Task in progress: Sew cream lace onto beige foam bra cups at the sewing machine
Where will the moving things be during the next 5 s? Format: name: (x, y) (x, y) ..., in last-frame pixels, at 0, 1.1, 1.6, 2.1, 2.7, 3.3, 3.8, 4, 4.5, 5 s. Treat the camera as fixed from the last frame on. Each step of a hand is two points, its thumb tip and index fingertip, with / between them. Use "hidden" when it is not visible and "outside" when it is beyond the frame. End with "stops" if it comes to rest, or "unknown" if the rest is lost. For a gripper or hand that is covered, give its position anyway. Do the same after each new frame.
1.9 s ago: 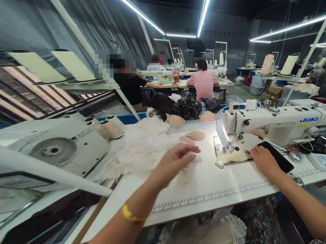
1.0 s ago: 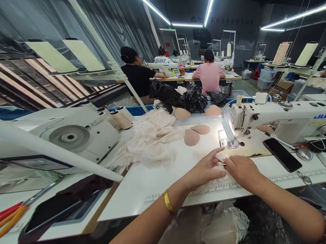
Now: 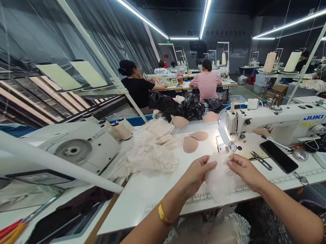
cream lace piece: (221, 178) (217, 175) (220, 178) (219, 181) (224, 160) (226, 158) stops
beige foam bra cup: (190, 144) (192, 144) (211, 160) (215, 173) (225, 158) (226, 155) (227, 155) (227, 154) stops
left hand: (219, 162)/(217, 161) (192, 147)/(193, 148) (207, 155)/(204, 156) (219, 169)/(214, 165) (218, 161)/(219, 164) (223, 158)/(223, 162) (224, 158)/(226, 159) (224, 156)/(227, 158) (225, 152)/(227, 154) (225, 149)/(223, 152)
right hand: (227, 161)/(227, 166) (222, 156)/(226, 163) (225, 154)/(223, 160) (224, 163)/(225, 166) (233, 156)/(227, 160) (236, 158)/(229, 162) (235, 157)/(228, 159) (235, 156)/(227, 157) (235, 154)/(228, 154) (235, 154)/(230, 154)

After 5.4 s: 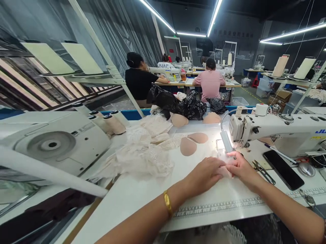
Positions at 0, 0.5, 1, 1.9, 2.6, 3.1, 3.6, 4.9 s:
cream lace piece: (227, 168) (211, 182) (219, 189) (224, 188) (228, 181) (232, 175) (232, 171) (234, 177)
beige foam bra cup: (228, 167) (212, 184) (223, 193) (229, 189) (231, 184) (231, 170) (231, 167) (233, 174)
left hand: (215, 172)/(221, 167) (208, 190)/(215, 193) (214, 180)/(216, 175) (223, 172)/(223, 171) (229, 169)/(232, 172) (227, 179)/(221, 182) (223, 173)/(222, 178) (221, 171)/(220, 179)
right hand: (227, 164)/(228, 157) (223, 179)/(227, 169) (230, 196)/(237, 172) (238, 191)/(241, 170) (236, 196)/(241, 168) (237, 161)/(232, 166) (239, 161)/(231, 164) unknown

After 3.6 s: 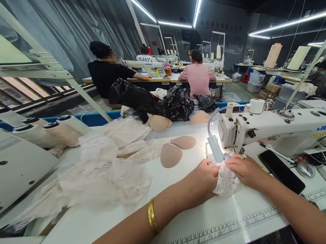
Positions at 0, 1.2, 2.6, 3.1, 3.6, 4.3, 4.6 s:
cream lace piece: (226, 181) (230, 190) (227, 183) (227, 177) (230, 167) (225, 168) (226, 169)
beige foam bra cup: (225, 176) (228, 187) (226, 179) (227, 174) (229, 167) (224, 170) (226, 171)

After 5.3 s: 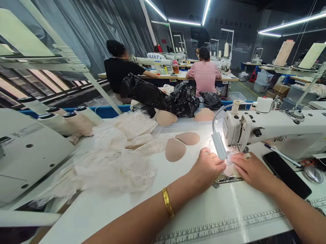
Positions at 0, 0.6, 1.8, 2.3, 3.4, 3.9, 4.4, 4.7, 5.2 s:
cream lace piece: (228, 167) (229, 167) (222, 162) hidden hidden hidden hidden hidden hidden
beige foam bra cup: (228, 169) (229, 169) (216, 149) (219, 147) hidden hidden hidden hidden hidden
cream lace piece: hidden hidden hidden hidden (186, 213) (199, 199) (201, 200) (202, 199) (211, 212)
beige foam bra cup: (188, 138) (188, 138) (188, 138) (188, 138) (188, 138) (195, 139) (194, 141) (194, 139) (198, 186)
right hand: (238, 165)/(231, 164) (240, 159)/(238, 158) (234, 168)/(227, 167) (238, 170)/(233, 164) (208, 186)/(207, 195) (208, 177)/(212, 184) (208, 177)/(212, 184) (209, 177)/(212, 182) (222, 172)/(215, 179)

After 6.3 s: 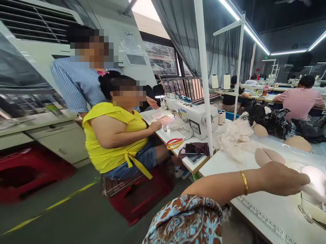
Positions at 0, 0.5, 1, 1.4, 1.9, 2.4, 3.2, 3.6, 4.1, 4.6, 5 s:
cream lace piece: (313, 182) (299, 193) (311, 201) (314, 203) (316, 205) (311, 203) (309, 202) (308, 200) (308, 194) (315, 232) (306, 214)
beige foam bra cup: (313, 179) (300, 191) (321, 197) (324, 198) (325, 199) (323, 197) (320, 195) (318, 193) (324, 196) outside (325, 218)
left hand: (298, 190)/(298, 190) (294, 180)/(292, 176) (303, 197)/(296, 201) (304, 196)/(302, 201) (309, 199)/(308, 203) (311, 196)/(307, 199) (312, 190)/(310, 195) (313, 186)/(308, 191) (322, 230)/outside outside (312, 199)/(311, 198)

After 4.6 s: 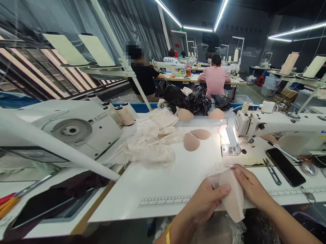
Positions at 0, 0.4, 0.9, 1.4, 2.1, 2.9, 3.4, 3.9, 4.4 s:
cream lace piece: (229, 188) (224, 178) (226, 176) (231, 163) (237, 178) (239, 176) (235, 171) (235, 167) (235, 161)
beige foam bra cup: (232, 193) (228, 179) (230, 176) (236, 163) (236, 164) (237, 164) (235, 163) (234, 161) (235, 157)
left hand: (231, 184)/(235, 179) (223, 167)/(225, 163) (224, 162)/(228, 162) (237, 168)/(242, 164) (222, 168)/(230, 174) (226, 167)/(231, 174) unknown
right hand: (236, 172)/(227, 169) (234, 179)/(235, 161) (236, 176)/(239, 160) (240, 174)/(241, 157) (243, 157)/(236, 161) (244, 157)/(236, 158) (245, 156)/(237, 155) (246, 158)/(238, 159) (247, 151)/(240, 149)

